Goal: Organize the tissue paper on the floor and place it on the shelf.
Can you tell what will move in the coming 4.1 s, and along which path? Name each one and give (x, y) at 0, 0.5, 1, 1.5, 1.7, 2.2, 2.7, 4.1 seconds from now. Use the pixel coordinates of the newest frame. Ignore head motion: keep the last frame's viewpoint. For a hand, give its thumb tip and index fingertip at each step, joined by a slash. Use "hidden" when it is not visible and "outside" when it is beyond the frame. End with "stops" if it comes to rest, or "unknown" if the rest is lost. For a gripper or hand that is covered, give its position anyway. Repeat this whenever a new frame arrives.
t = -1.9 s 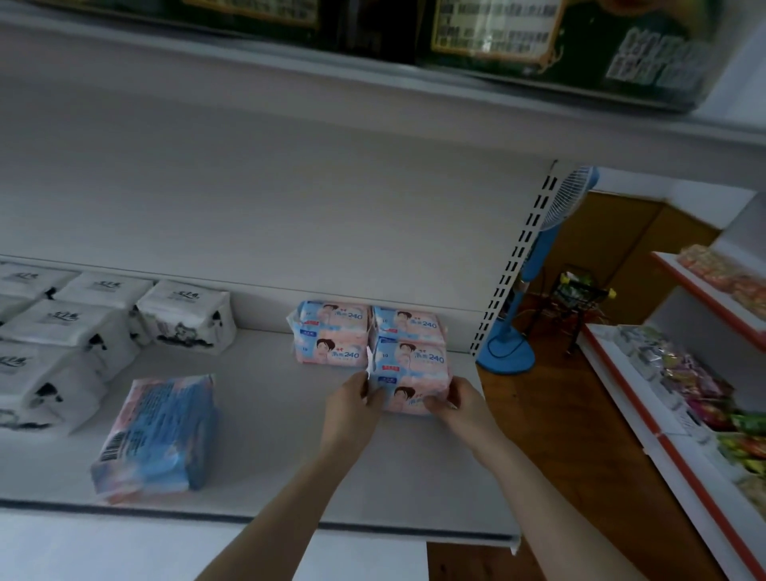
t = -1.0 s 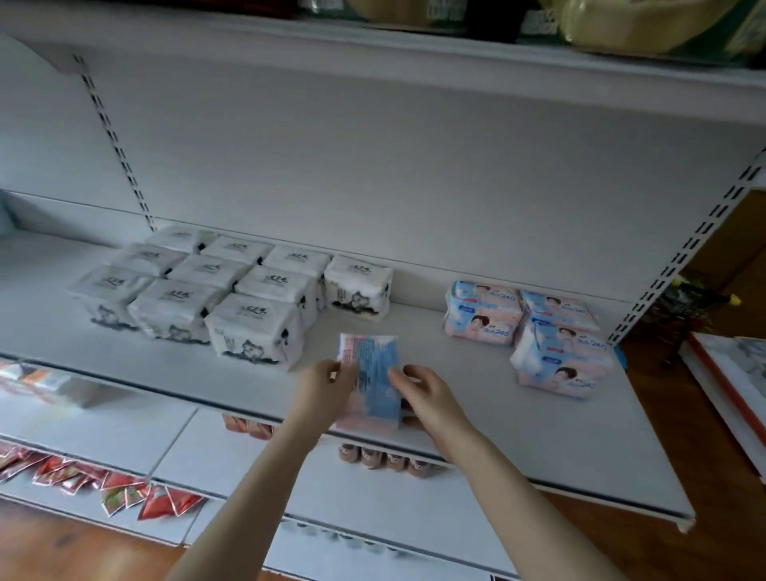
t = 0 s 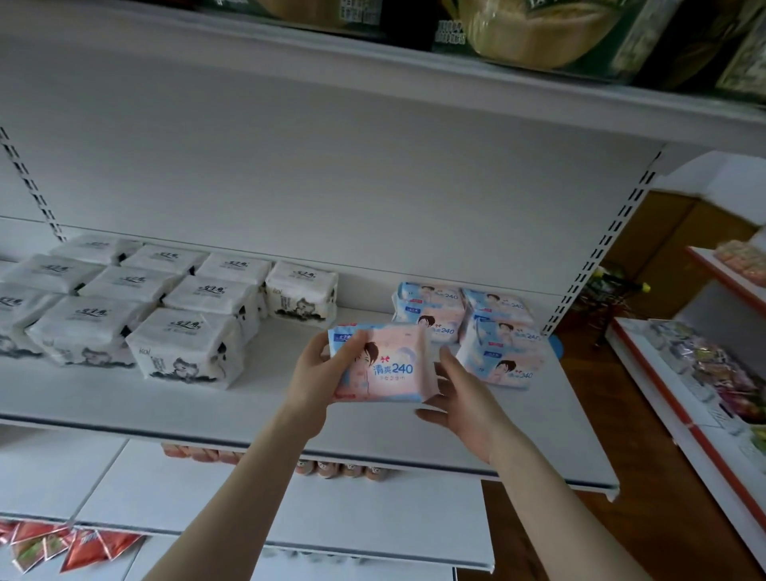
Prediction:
pink and blue tissue pack: (381, 363) (419, 359) (434, 342) stops
left hand: (363, 336)/(359, 339) (410, 381)/(399, 340) (426, 357)/(409, 330) (333, 401)/(310, 387) (191, 554)/(168, 536) outside outside outside
right hand: (431, 351)/(409, 366) (435, 379)/(440, 363) (462, 369)/(462, 371) (353, 407)/(347, 413) (218, 518)/(213, 529) outside outside outside

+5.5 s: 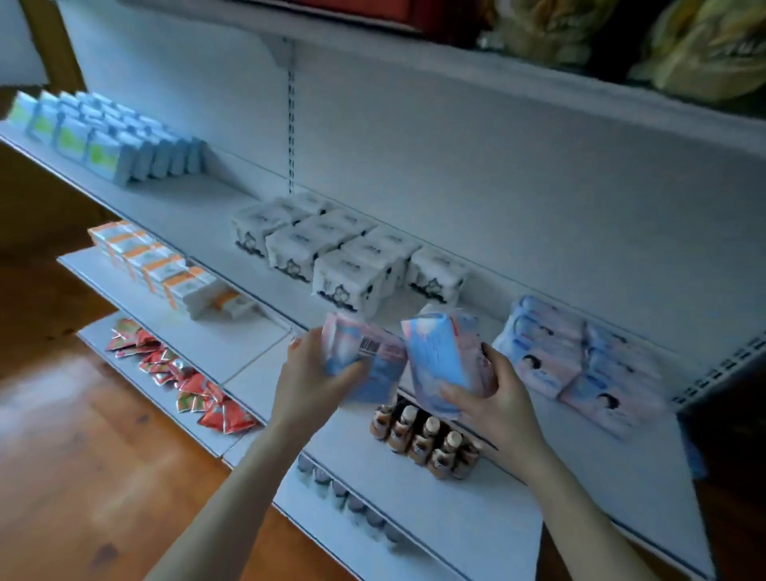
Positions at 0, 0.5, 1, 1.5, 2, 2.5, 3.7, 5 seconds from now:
pink and blue tissue pack: (445, 358) (575, 383) (565, 366) (638, 428) (619, 427) (632, 430) stops
pink and blue tissue pack: (363, 357) (475, 366) (474, 367) (474, 367) (474, 367) (474, 367) (506, 343) (491, 325)
left hand: (370, 360)/(346, 343) (461, 350)/(444, 359) (568, 349)/(543, 338) (607, 423)/(605, 402) (588, 426)/(582, 399) (538, 353)/(532, 331) (489, 365)/(495, 305) (492, 323)/(495, 328)
right hand: (438, 389)/(461, 352) (561, 406)/(600, 378) (539, 398)/(600, 353) (631, 454)/(652, 432) (612, 449)/(640, 426) (595, 382)/(601, 370) (550, 329)/(511, 338) (543, 335)/(517, 345)

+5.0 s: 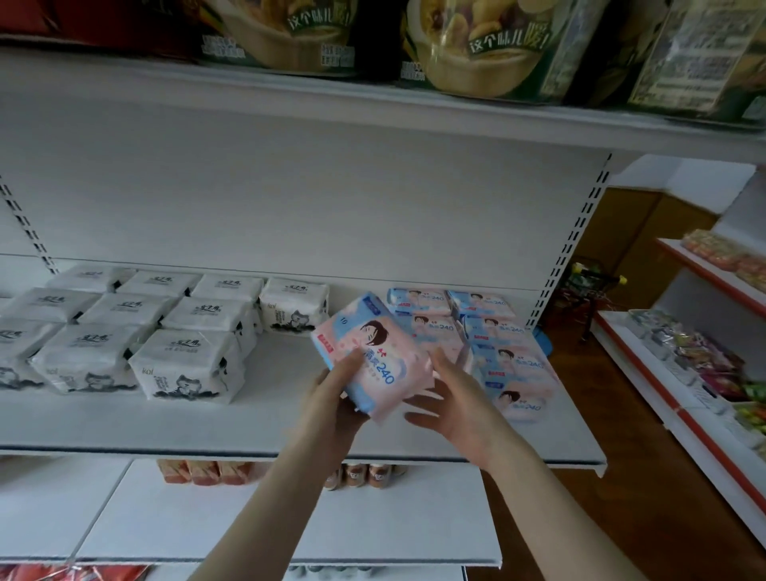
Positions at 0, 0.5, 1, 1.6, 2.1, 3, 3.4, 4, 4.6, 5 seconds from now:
pink and blue tissue pack: (372, 355) (421, 381) (432, 389) (432, 380) stops
left hand: (372, 355)/(376, 350) (414, 396)/(406, 372) (439, 412)/(405, 370) (430, 396)/(405, 364) (391, 361)/(371, 358) (389, 304)/(417, 323) (382, 305)/(409, 321) (443, 402)/(399, 363) (430, 390)/(414, 352) (444, 395)/(411, 361)
right hand: (423, 346)/(403, 359) (445, 366)/(450, 336) (566, 348)/(566, 335) (531, 357)/(518, 359) (551, 352)/(529, 352) (524, 310)/(496, 326) (526, 308)/(496, 323) (511, 395)/(523, 347) (505, 389)/(520, 347) (509, 393)/(525, 339)

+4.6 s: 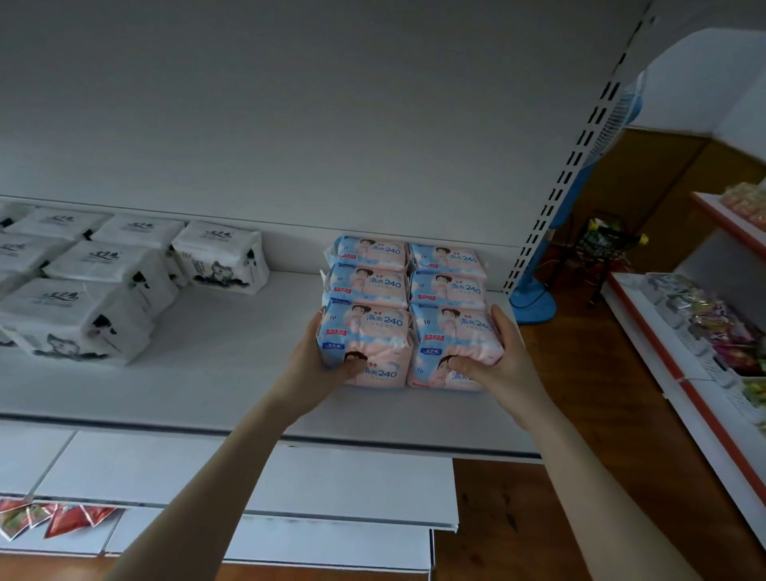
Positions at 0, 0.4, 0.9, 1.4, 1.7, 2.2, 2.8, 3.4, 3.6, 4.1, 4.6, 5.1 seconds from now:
left hand: (360, 362)/(347, 316) (366, 372)/(344, 327) (358, 374)/(340, 333) (358, 372)/(339, 335) (320, 344)/(292, 313) (31, 367)/(33, 332) outside outside outside outside outside outside
right hand: (448, 366)/(470, 317) (452, 371)/(481, 307) (464, 366)/(485, 322) (491, 335)/(486, 343) (492, 310)/(502, 291) (253, 288)/(253, 285) (56, 305)/(90, 294) (71, 247)/(130, 259) (126, 267)/(112, 271) (152, 274)/(143, 274) (159, 272)/(136, 274) (153, 273)/(136, 268)

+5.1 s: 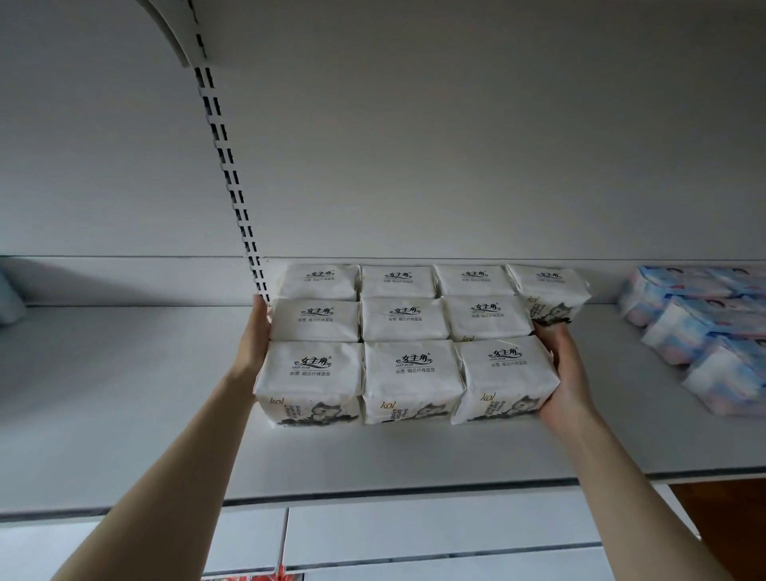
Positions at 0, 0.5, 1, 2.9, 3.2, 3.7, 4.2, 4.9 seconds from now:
left hand: (266, 294)/(316, 310) (267, 332)/(259, 320) (380, 397)/(371, 352) (282, 280)/(287, 302) (284, 285)/(281, 294) (438, 421)/(435, 371) (445, 393)/(435, 364) (364, 412)/(354, 365)
right hand: (549, 323)/(519, 320) (471, 386)/(498, 340) (435, 396)/(449, 346) (557, 280)/(543, 281) (581, 292)/(571, 303) (487, 403)/(528, 337) (491, 401)/(531, 336) (512, 414)/(558, 351)

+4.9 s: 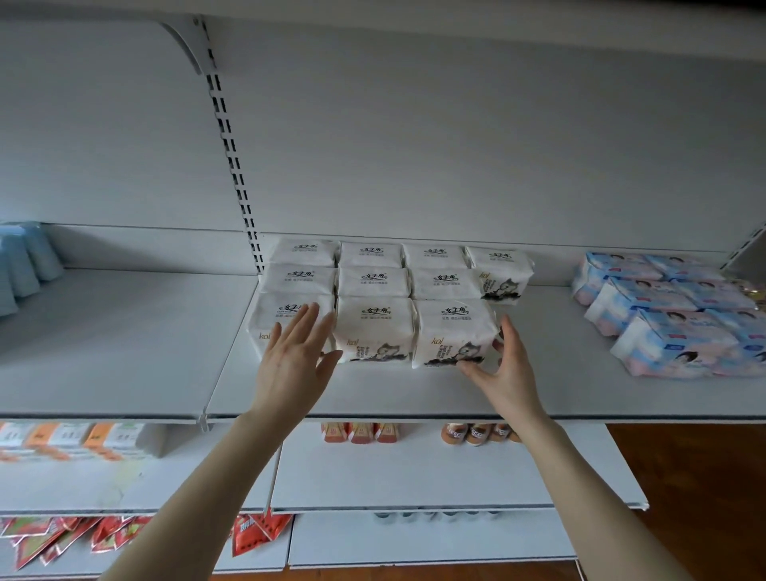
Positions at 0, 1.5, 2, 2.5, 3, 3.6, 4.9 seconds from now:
left hand: (332, 353)/(325, 315) (298, 287)/(293, 277) (254, 258)/(273, 284) (253, 271)/(266, 282) (240, 273)/(260, 292) (249, 280)/(270, 301) outside
right hand: (454, 363)/(498, 315) (468, 296)/(485, 278) (482, 281)/(472, 286) (488, 280)/(477, 287) (516, 290)/(502, 293) (531, 278)/(522, 284) (132, 314)/(145, 310)

